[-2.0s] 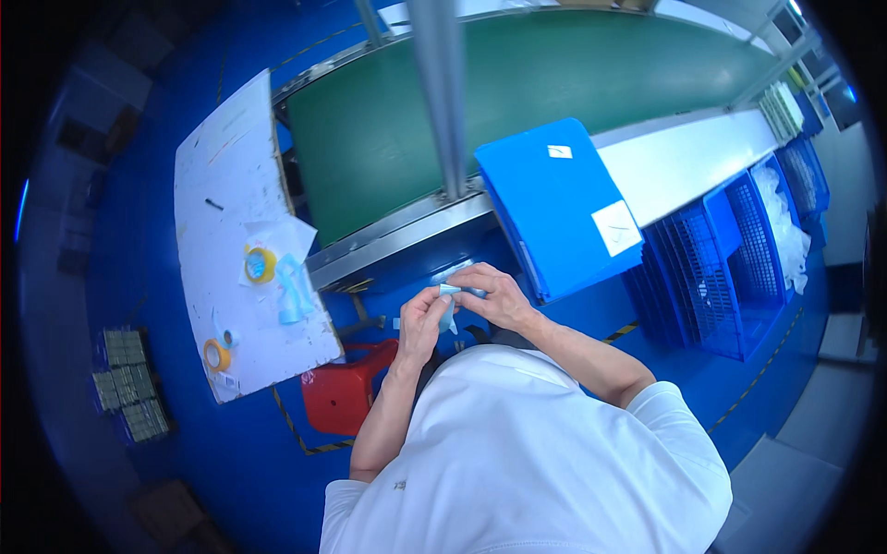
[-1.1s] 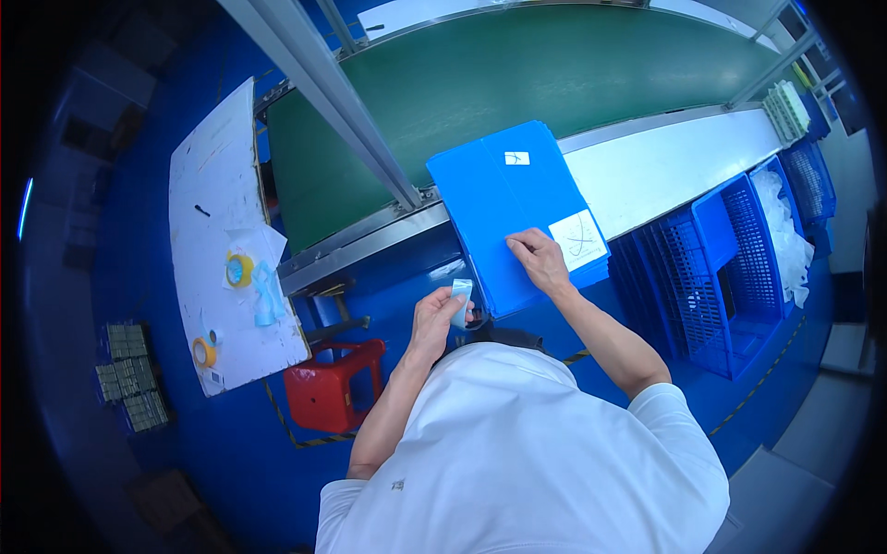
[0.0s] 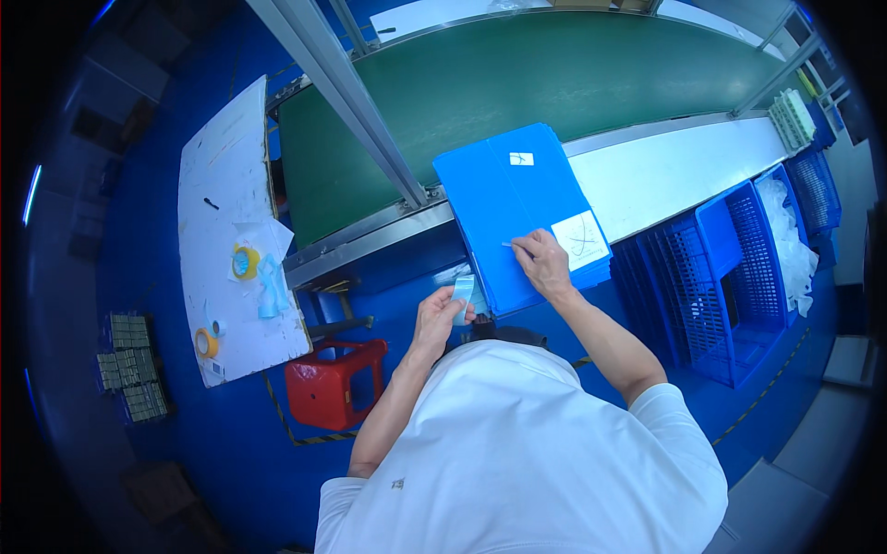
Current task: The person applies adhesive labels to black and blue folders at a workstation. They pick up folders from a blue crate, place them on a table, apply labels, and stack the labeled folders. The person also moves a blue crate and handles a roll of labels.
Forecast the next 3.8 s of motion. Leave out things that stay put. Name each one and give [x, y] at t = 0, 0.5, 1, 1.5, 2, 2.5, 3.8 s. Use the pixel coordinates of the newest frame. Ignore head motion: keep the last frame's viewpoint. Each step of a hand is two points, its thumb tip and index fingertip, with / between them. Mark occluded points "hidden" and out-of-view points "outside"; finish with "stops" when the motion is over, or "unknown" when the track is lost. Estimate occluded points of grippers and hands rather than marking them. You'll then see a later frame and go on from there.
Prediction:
light blue label backing strip: [463, 296] [453, 304] [467, 294] [479, 293] [500, 300] [492, 290] [498, 308]
blue folder with crossed-out label: [521, 213] [521, 213] [522, 216] [516, 210] [546, 188] [634, 175] [648, 180]
left hand: [463, 301]/[469, 292] [452, 306]/[459, 300] [467, 289]/[473, 287] [488, 293]/[491, 291] [504, 298]/[505, 294] [504, 297]/[497, 282] [499, 309]/[499, 301]
right hand: [515, 251]/[514, 245] [509, 295]/[509, 265] [582, 257]/[606, 239] [581, 253]/[592, 231] [624, 212]/[617, 209] [661, 224]/[663, 225] [540, 244]/[537, 238]

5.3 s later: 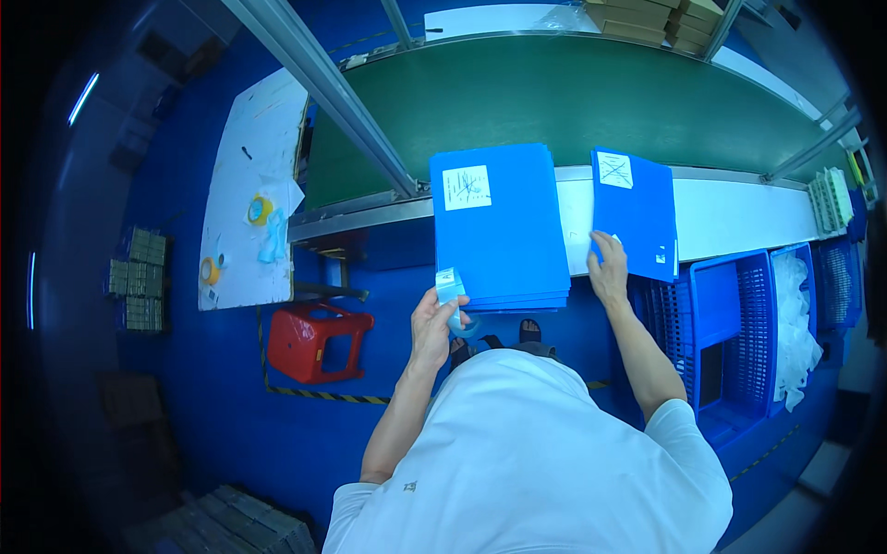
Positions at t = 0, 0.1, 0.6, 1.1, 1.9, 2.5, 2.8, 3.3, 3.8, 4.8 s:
light blue label backing strip: [449, 292] [454, 296] [463, 311] [457, 311] [436, 322] [435, 320] [430, 310] [437, 302] [452, 298] [449, 306]
blue folder with scribbled label: [499, 222] [499, 222] [499, 222] [499, 222] [499, 222] [499, 222] [510, 226] [638, 212] [630, 211] [630, 211]
left hand: [455, 301]/[455, 286] [462, 303]/[461, 287] [461, 309]/[469, 301] [455, 307]/[464, 301] [434, 324]/[439, 317] [432, 316]/[436, 309] [427, 312]/[431, 303] [432, 309]/[435, 291] [454, 317]/[459, 301] [449, 310]/[454, 302]
right hand: [588, 259]/[587, 240] [542, 272]/[538, 249] [476, 293]/[466, 287] [465, 314]/[459, 297] [478, 263]/[476, 257] [485, 310]/[475, 282] [511, 293]/[500, 275] [625, 257]/[623, 245] [452, 269]/[442, 280] [461, 291]/[454, 288]

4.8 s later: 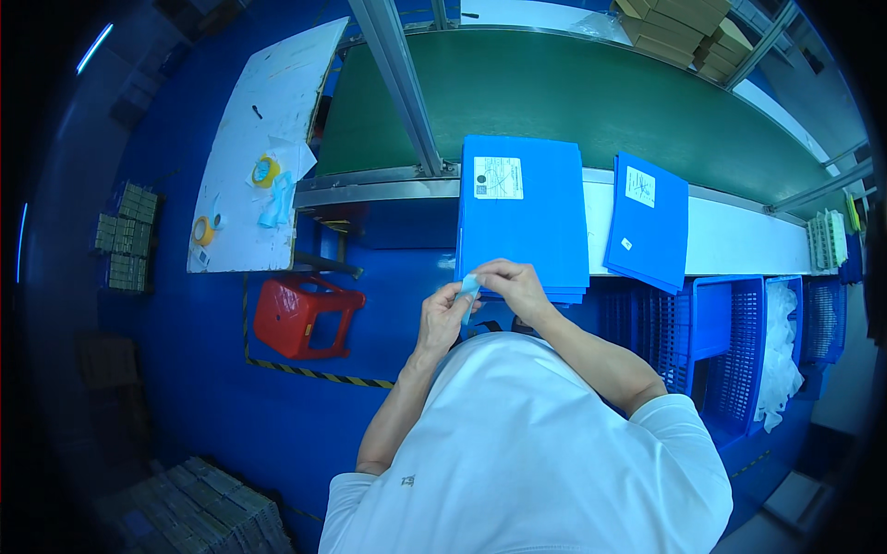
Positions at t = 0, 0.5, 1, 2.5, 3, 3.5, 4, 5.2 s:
light blue label backing strip: [470, 291] [440, 301] [447, 296] [470, 300] [449, 300] [446, 302] [450, 293] [472, 292]
blue folder with printed label: [523, 212] [523, 212] [523, 233] [644, 224] [644, 224] [644, 224] [644, 224] hidden
blue folder with narrow edge label: hidden hidden hidden [524, 216] [524, 216] [524, 216] [527, 223] [651, 226]
left hand: [470, 296]/[475, 287] [442, 299]/[445, 291] [444, 287]/[449, 283] [472, 300]/[476, 285] [452, 305]/[455, 291] [448, 303]/[452, 293] [451, 287]/[458, 284] [474, 298]/[479, 281]
right hand: [485, 277]/[477, 273] [503, 267]/[501, 256] [516, 308]/[516, 274] [480, 290]/[474, 279] [500, 246]/[502, 242] [494, 288]/[490, 267] [570, 267]/[592, 254] [479, 294]/[475, 270]

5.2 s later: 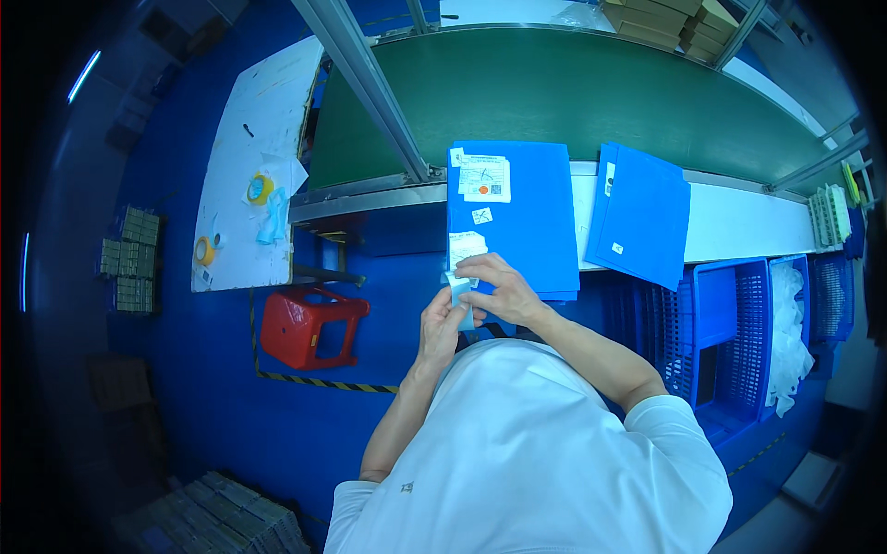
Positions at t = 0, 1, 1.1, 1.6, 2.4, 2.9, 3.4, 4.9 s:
blue folder with many stickers: [513, 217] [513, 217] [513, 217] [525, 223] [644, 216] stops
right hand: [468, 298]/[463, 275] [550, 281]/[552, 268] [556, 279]/[567, 262] [593, 263]/[594, 260] [523, 257]/[506, 275] [463, 276]/[456, 276] [468, 299]/[462, 285] [562, 270]/[581, 258]

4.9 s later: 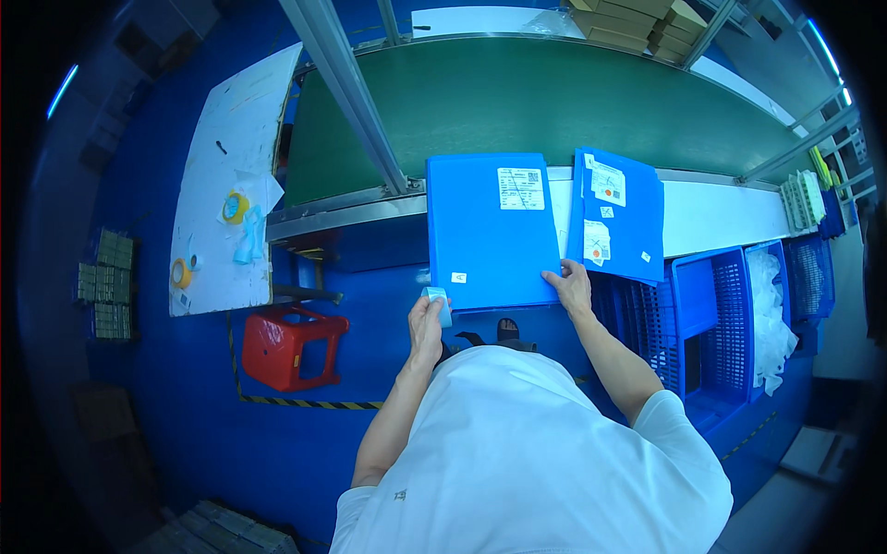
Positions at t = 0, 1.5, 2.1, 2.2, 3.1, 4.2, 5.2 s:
light blue label backing strip: [439, 302] [452, 298] [449, 311] [450, 311] [427, 327] [428, 314] [429, 314]
blue folder with QR code label: [493, 231] [631, 227] stops
left hand: [440, 299]/[444, 295] [455, 310]/[454, 289] [452, 310]/[460, 304] [453, 310]/[461, 305] [427, 330]/[435, 323] [424, 306]/[430, 301] [427, 308]/[433, 304]
right hand: [545, 274]/[562, 261] [463, 296]/[457, 278] [461, 311]/[451, 299] [461, 310]/[451, 300] [464, 266]/[462, 259] [547, 269]/[548, 262] [553, 275]/[554, 265]

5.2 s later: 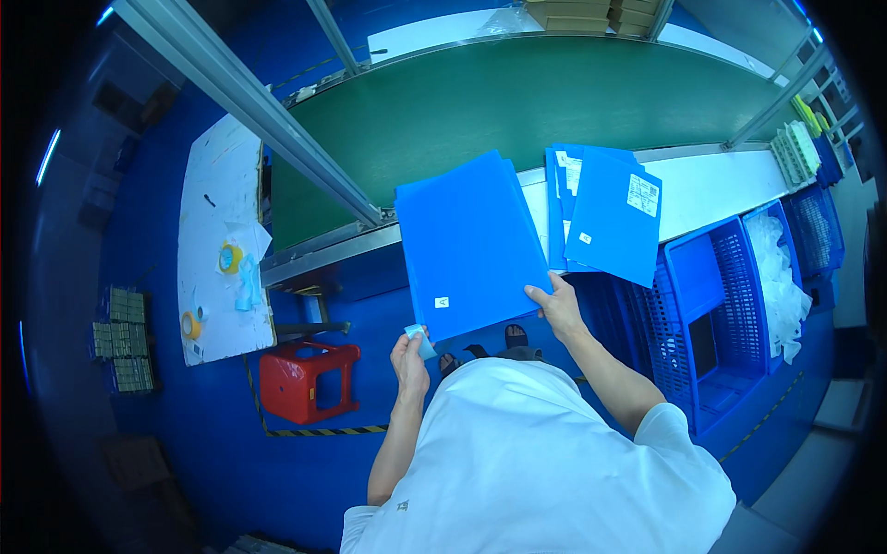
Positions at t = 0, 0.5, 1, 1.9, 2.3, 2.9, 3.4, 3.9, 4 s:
light blue label backing strip: [420, 339] [394, 327] [425, 326] [411, 356] [428, 326] [431, 333] [385, 335] [323, 400] [311, 410]
plain blue folder: [473, 247] [632, 207] [610, 220] [610, 220] [610, 220] hidden hidden hidden hidden
plain blue folder: hidden [474, 247] [474, 247] [474, 247] [474, 247] [592, 204] [607, 214] stops
left hand: [417, 334]/[422, 329] [394, 334]/[396, 324] [430, 333]/[432, 319] [411, 353]/[416, 346] [430, 322]/[436, 320] [431, 324]/[437, 321] [375, 311]/[380, 306] [212, 429]/[217, 425] [211, 459]/[215, 453]
right hand: [533, 285]/[535, 274] [659, 249]/[667, 250] [437, 328]/[429, 312] [457, 303]/[453, 293] [505, 276]/[512, 260] [641, 240]/[643, 237] [569, 247]/[568, 239] [410, 358]/[407, 358] [402, 341]/[395, 343]

